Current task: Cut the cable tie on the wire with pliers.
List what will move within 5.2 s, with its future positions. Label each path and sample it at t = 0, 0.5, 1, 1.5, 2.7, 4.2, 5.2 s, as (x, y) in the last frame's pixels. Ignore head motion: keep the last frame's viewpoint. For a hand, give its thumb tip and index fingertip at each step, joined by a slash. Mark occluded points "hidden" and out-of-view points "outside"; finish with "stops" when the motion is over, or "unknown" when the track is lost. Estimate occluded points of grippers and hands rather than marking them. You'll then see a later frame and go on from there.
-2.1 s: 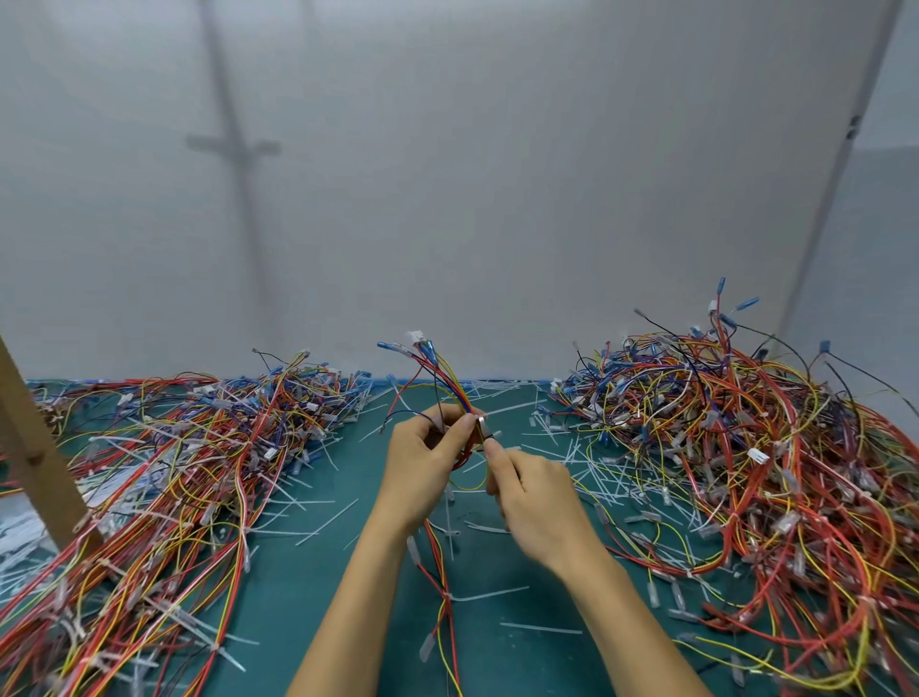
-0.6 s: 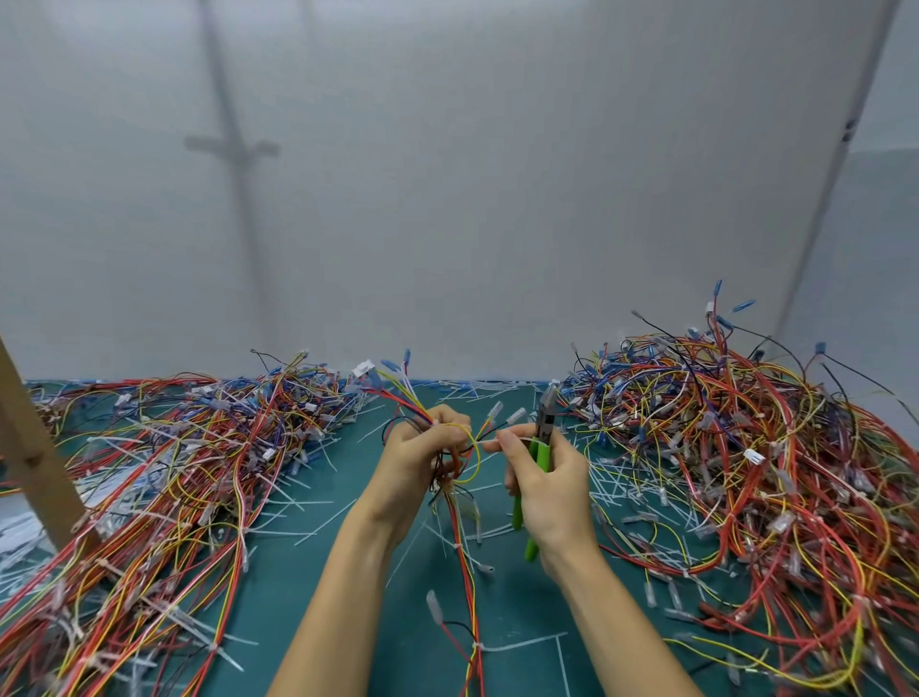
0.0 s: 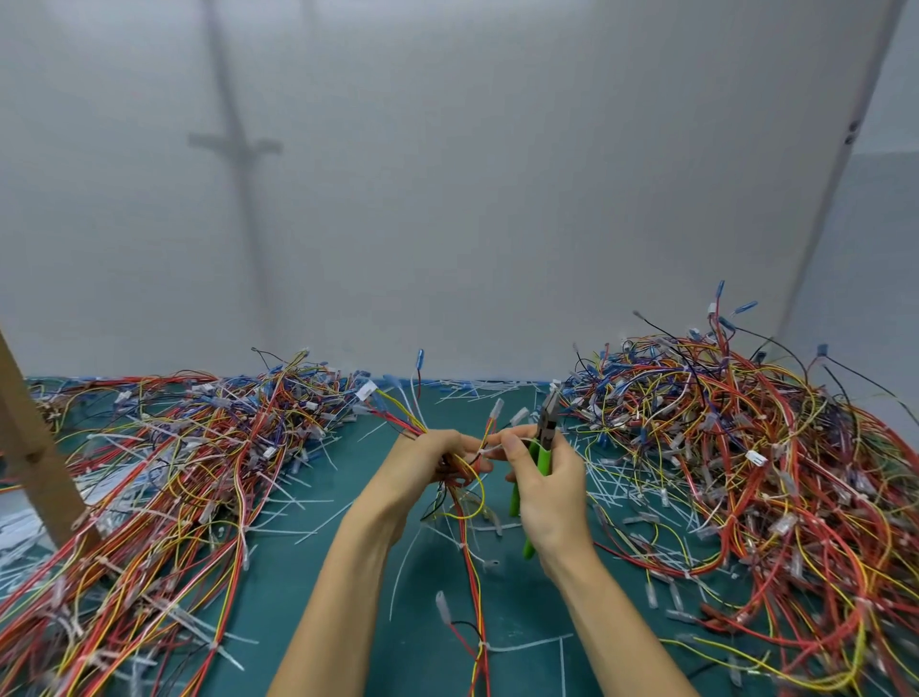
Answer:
green-handled cutting pliers: (543, 457) (549, 460) (495, 461) (482, 453) (490, 454) (540, 471) (541, 477)
multicolored wire harness with cable ties: (459, 481) (465, 482) (450, 468) (458, 471) (461, 470) (489, 463) (467, 483)
left hand: (469, 449)/(493, 448) (470, 454)/(477, 446) (448, 434)/(449, 425) (465, 435)/(465, 426) (475, 435)/(477, 426) (463, 460)/(484, 426) (465, 438)/(443, 416)
right hand: (503, 434)/(501, 437) (509, 425)/(512, 440) (478, 447)/(483, 496) (487, 440)/(481, 496) (493, 438)/(484, 504) (502, 462)/(499, 451) (520, 421)/(503, 440)

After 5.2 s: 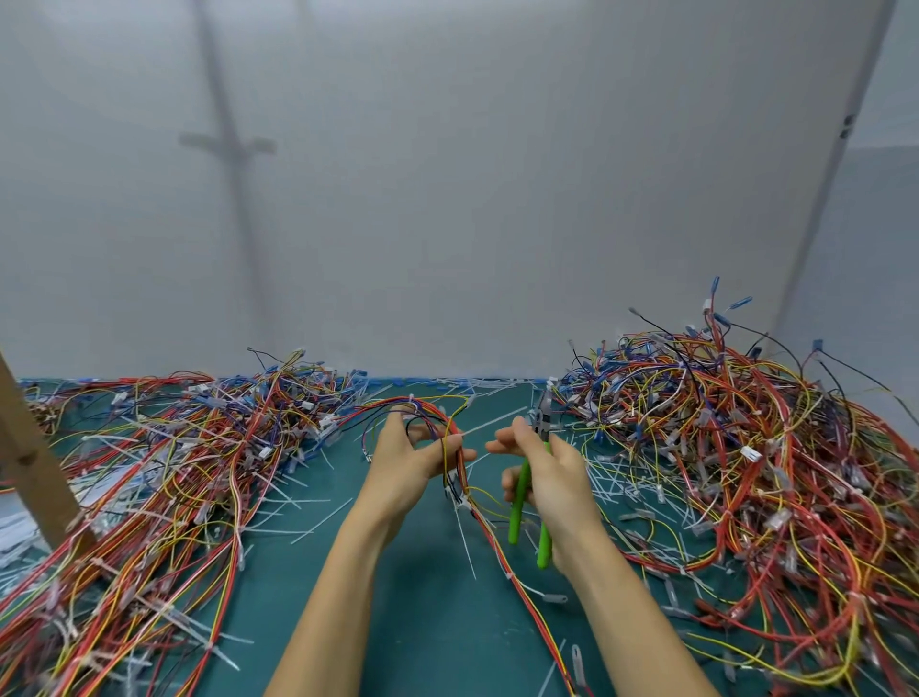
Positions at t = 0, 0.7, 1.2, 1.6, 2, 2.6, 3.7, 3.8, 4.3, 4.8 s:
green-handled cutting pliers: (536, 474) (555, 465) (503, 473) (501, 469) (498, 468) (512, 465) (539, 462) (541, 461) (540, 460) (519, 470)
multicolored wire harness with cable ties: (462, 481) (443, 488) (460, 487) (469, 487) (470, 486) (458, 484) (448, 491) (449, 490) (458, 500) (456, 499)
left hand: (460, 436)/(438, 415) (439, 441)/(427, 415) (450, 427)/(431, 407) (463, 432)/(447, 407) (466, 435)/(451, 410) (447, 429)/(431, 417) (462, 426)/(429, 414) (467, 425)/(454, 417) (466, 417)/(460, 419) (462, 425)/(452, 418)
right hand: (515, 419)/(498, 438) (561, 402)/(526, 424) (478, 450)/(497, 498) (480, 446)/(485, 490) (481, 444)/(489, 499) (466, 446)/(489, 480) (511, 439)/(510, 448) (514, 434)/(513, 444) (509, 435)/(509, 444) (475, 454)/(489, 467)

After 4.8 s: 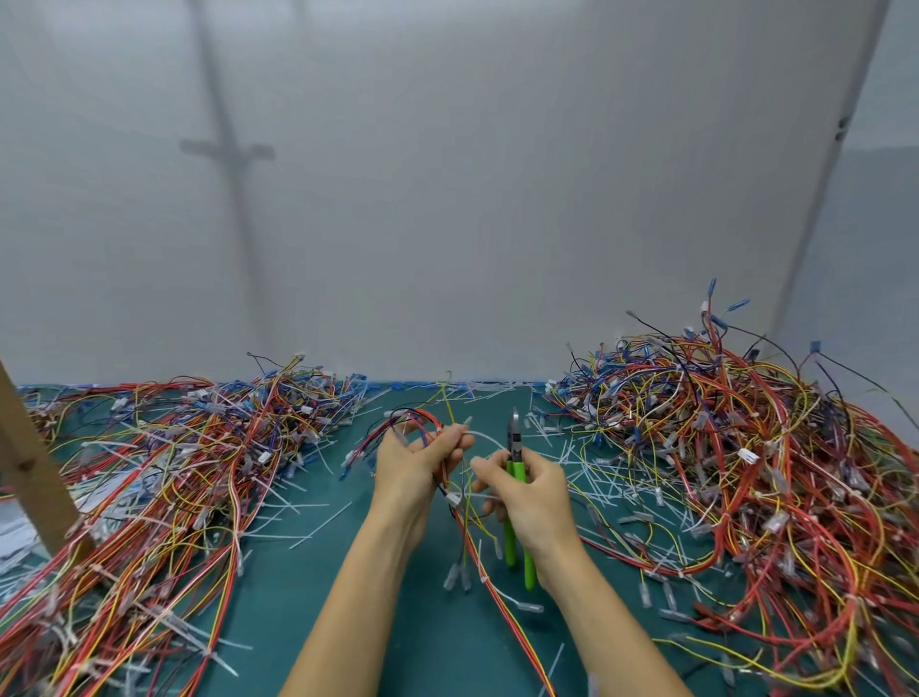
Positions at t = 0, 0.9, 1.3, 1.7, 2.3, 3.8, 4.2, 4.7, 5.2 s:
green-handled cutting pliers: (517, 474) (516, 472) (546, 471) (524, 473) (517, 481) (498, 469) stops
multicolored wire harness with cable ties: (454, 503) (440, 502) (417, 504) (438, 505) (445, 510) (447, 519) stops
left hand: (459, 430)/(450, 422) (436, 420)/(431, 422) (433, 415)/(413, 412) (437, 445)/(447, 434) (448, 408)/(464, 418) (470, 420)/(476, 419) (474, 422)/(480, 422) stops
right hand: (472, 458)/(486, 471) (476, 460)/(482, 463) (512, 442)/(517, 447) (490, 442)/(485, 461) (491, 451)/(483, 464) (478, 442)/(484, 493) (481, 444)/(476, 483) (481, 445)/(476, 488) (483, 441)/(479, 497)

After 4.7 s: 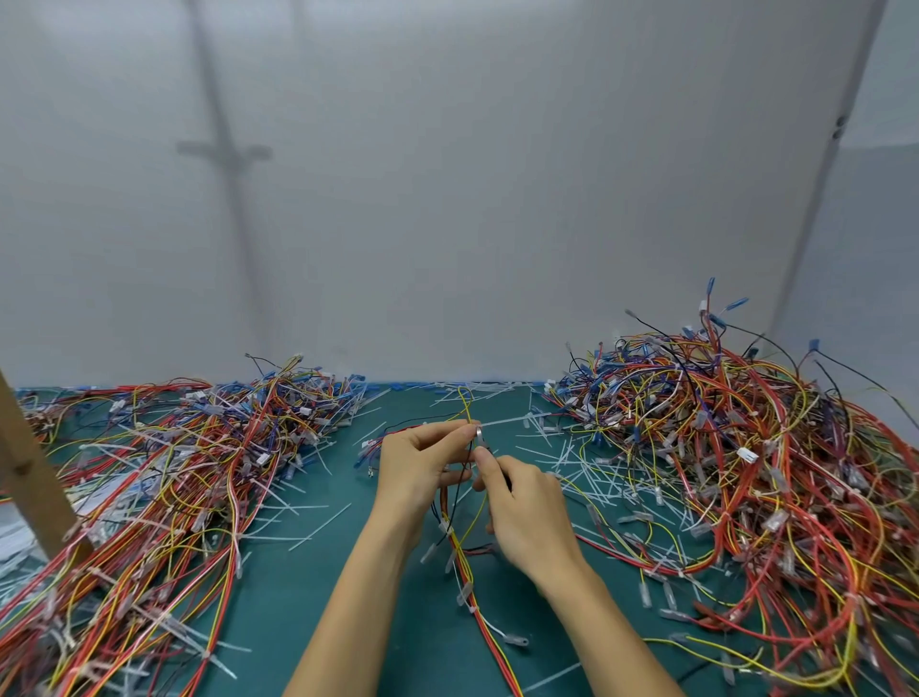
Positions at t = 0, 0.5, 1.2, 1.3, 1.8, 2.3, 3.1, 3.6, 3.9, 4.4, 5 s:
green-handled cutting pliers: (497, 469) (495, 464) (493, 465) (493, 464) (491, 468) (496, 468) (514, 477) (538, 474) (557, 464) (568, 465) (556, 469)
multicolored wire harness with cable ties: (448, 517) (447, 521) (448, 523) (448, 522) (447, 522) (450, 523) (453, 524) (472, 522) (489, 521) (467, 510) (448, 499)
left hand: (475, 425)/(479, 423) (475, 428)/(479, 424) (474, 433)/(480, 431) (474, 434)/(480, 431) (473, 438)/(479, 438) (477, 440)/(483, 441) (434, 426)/(437, 412) (449, 414)/(463, 432) (481, 494)/(508, 493) (461, 468)/(482, 470) (406, 489)/(431, 474)
right hand: (480, 445)/(475, 489) (482, 442)/(479, 498) (481, 446)/(484, 506) (479, 446)/(484, 508) (478, 450)/(483, 510) (486, 445)/(485, 512) (478, 466)/(481, 486) (509, 447)/(498, 455) (529, 434)/(518, 438) (542, 437)/(532, 443) (523, 454)/(519, 443)

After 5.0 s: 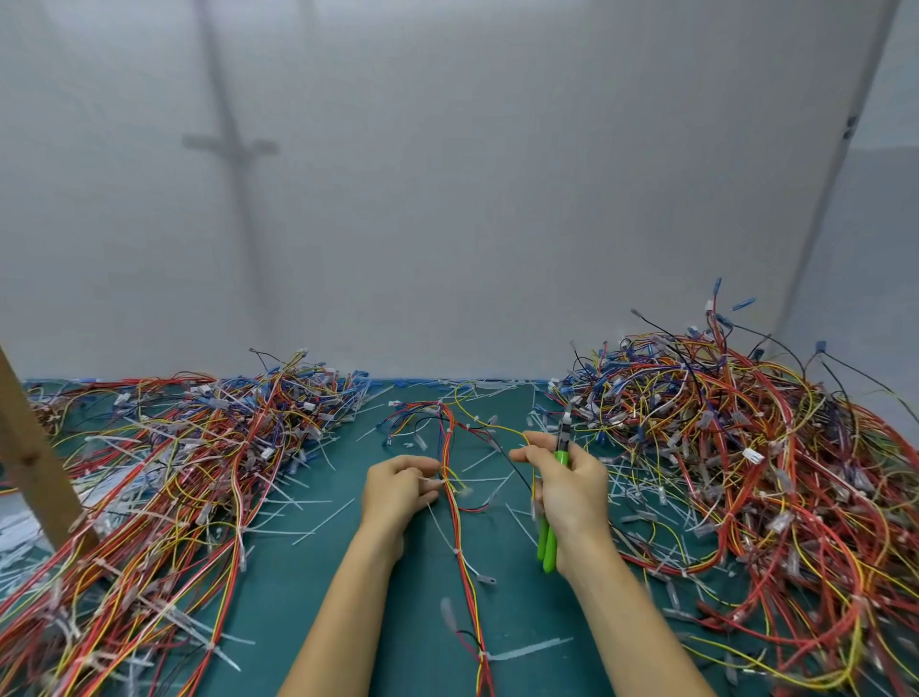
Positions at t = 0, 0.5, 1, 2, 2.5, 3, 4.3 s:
green-handled cutting pliers: (560, 467) (560, 466) (515, 472) (533, 469) (528, 469) (539, 469) (517, 487)
multicolored wire harness with cable ties: (451, 496) (469, 497) (462, 500) (477, 489) (479, 486) (487, 492) (473, 490)
left hand: (409, 485)/(435, 470) (466, 462)/(464, 483) (452, 485)/(459, 493) (471, 448)/(483, 443) (462, 443)/(468, 429) (489, 463)/(491, 443) (457, 439)/(446, 434)
right hand: (527, 452)/(523, 440) (526, 457)/(525, 450) (478, 459)/(476, 465) (496, 459)/(493, 447) (497, 441)/(489, 448) (507, 447)/(505, 459) (494, 438)/(485, 489)

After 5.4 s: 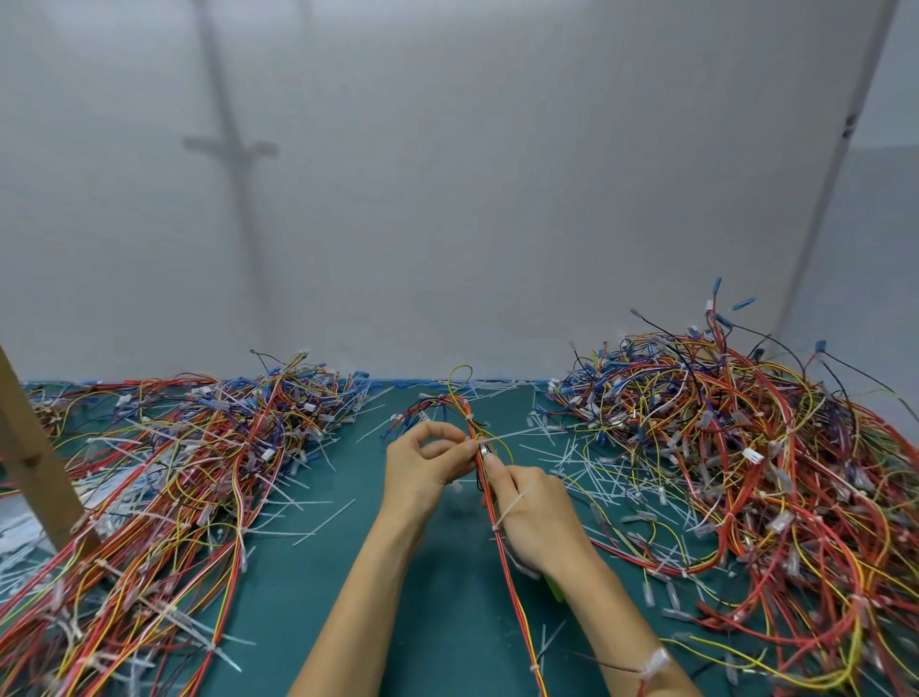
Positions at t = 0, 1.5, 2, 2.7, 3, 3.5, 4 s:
green-handled cutting pliers: (503, 481) (508, 478) (506, 478) (507, 480) (500, 503) (518, 487) (540, 475)
multicolored wire harness with cable ties: (488, 496) (494, 498) (491, 498) (490, 498) (462, 493) (487, 498) (498, 496)
left hand: (476, 445)/(463, 439) (483, 447)/(470, 437) (479, 445)/(467, 438) (479, 444)/(465, 434) (447, 429)/(434, 427) (481, 446)/(479, 462) (508, 449)/(521, 459)
right hand: (490, 447)/(492, 507) (495, 444)/(486, 507) (493, 444)/(485, 506) (493, 443)/(485, 508) (455, 485)/(465, 513) (483, 473)/(489, 485) (500, 445)/(508, 458)

